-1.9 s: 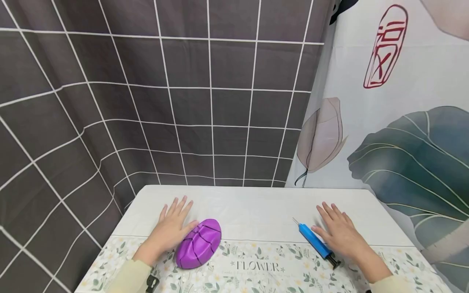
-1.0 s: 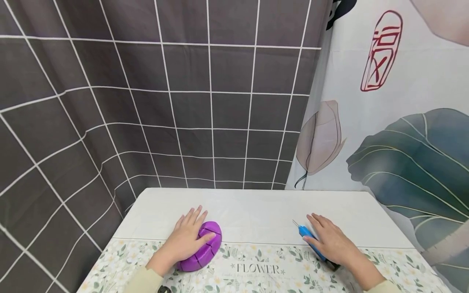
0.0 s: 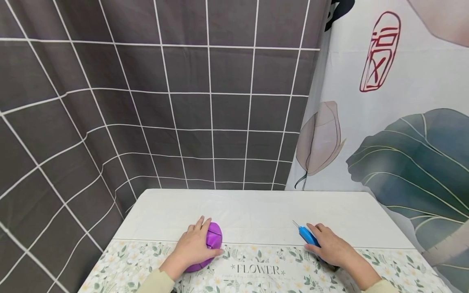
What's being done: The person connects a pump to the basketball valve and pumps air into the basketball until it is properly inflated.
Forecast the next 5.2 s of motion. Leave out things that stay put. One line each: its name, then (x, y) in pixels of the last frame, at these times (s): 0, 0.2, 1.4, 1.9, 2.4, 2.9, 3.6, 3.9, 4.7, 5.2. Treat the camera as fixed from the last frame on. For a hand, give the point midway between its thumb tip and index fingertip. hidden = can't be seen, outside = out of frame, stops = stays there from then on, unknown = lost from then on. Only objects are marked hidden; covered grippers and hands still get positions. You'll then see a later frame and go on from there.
small purple basketball: (203, 247) (203, 247) (206, 241) (209, 239) (208, 244) (213, 241) (208, 234) (210, 235) (213, 237) (214, 238)
blue hand pump with black plunger: (317, 247) (317, 246) (314, 239) (306, 236) (301, 238) (293, 239) (285, 236) (280, 234) (276, 232) (273, 231)
left hand: (219, 236) (218, 237) (214, 234) (221, 238) (224, 236) (224, 236) (229, 236) (231, 237) (235, 237) (236, 237)
right hand: (309, 237) (309, 238) (310, 233) (302, 232) (296, 233) (287, 235) (279, 234) (273, 233) (268, 232) (267, 233)

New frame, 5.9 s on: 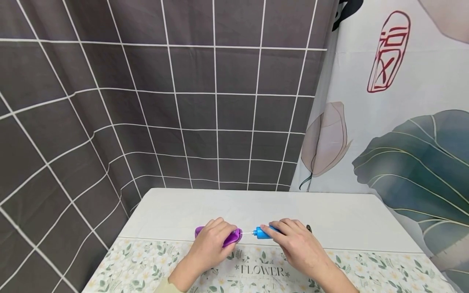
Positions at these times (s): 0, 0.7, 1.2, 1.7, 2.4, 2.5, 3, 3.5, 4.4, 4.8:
small purple basketball: (218, 237) (216, 234) (214, 233) (212, 232) (210, 233) (210, 233) (210, 233) (209, 234) (205, 236) (207, 237)
blue hand pump with black plunger: (278, 232) (277, 231) (274, 231) (273, 231) (271, 233) (270, 233) (269, 235) (267, 237) (260, 243) (262, 245)
left hand: (240, 237) (240, 237) (239, 236) (240, 236) (239, 238) (239, 238) (240, 240) (239, 243) (233, 244) (243, 242)
right hand: (270, 233) (276, 234) (270, 233) (266, 234) (265, 236) (265, 236) (263, 240) (258, 242) (266, 246) (270, 247)

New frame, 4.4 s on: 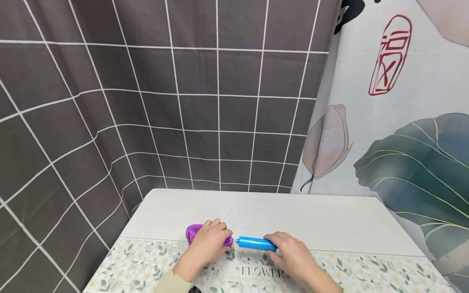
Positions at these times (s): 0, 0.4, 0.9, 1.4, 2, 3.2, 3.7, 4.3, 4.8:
blue hand pump with black plunger: (261, 244) (263, 246) (261, 243) (258, 236) stops
left hand: (234, 245) (244, 243) (271, 247) (266, 238) (265, 235) (265, 232) (267, 235) (265, 232) (267, 235)
right hand: (267, 247) (270, 249) (275, 244) (297, 229) (307, 224) (304, 223) (287, 229) (315, 223) (285, 230)

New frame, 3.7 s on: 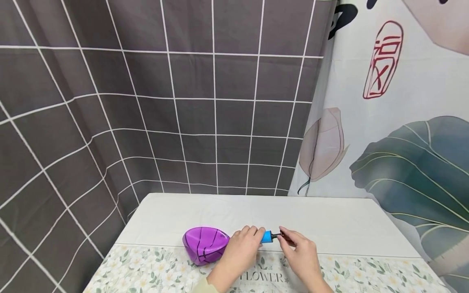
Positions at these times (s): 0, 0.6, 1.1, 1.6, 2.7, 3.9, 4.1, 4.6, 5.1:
right hand: (285, 232) (312, 225) (283, 233) (310, 227) (286, 231) (284, 233) (301, 228) (301, 227) (279, 236)

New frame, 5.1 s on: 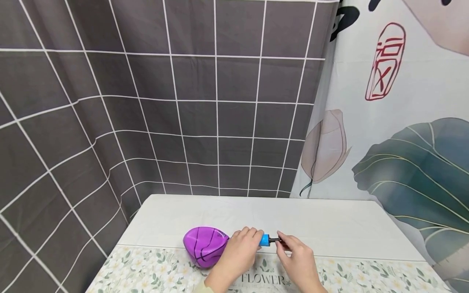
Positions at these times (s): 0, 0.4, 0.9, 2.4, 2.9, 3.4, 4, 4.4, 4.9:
right hand: (281, 238) (305, 232) (308, 231) (310, 229) (280, 237) (297, 233) (300, 231) (277, 238) (302, 231)

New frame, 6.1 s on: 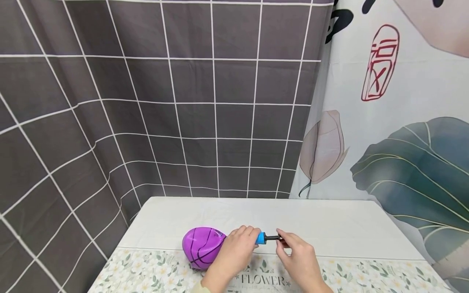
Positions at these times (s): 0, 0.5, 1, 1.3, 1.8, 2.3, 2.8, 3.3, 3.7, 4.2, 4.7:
right hand: (283, 237) (308, 230) (285, 235) (275, 237) (304, 228) (297, 231) (275, 238) (304, 230) (303, 229) (276, 239) (304, 232)

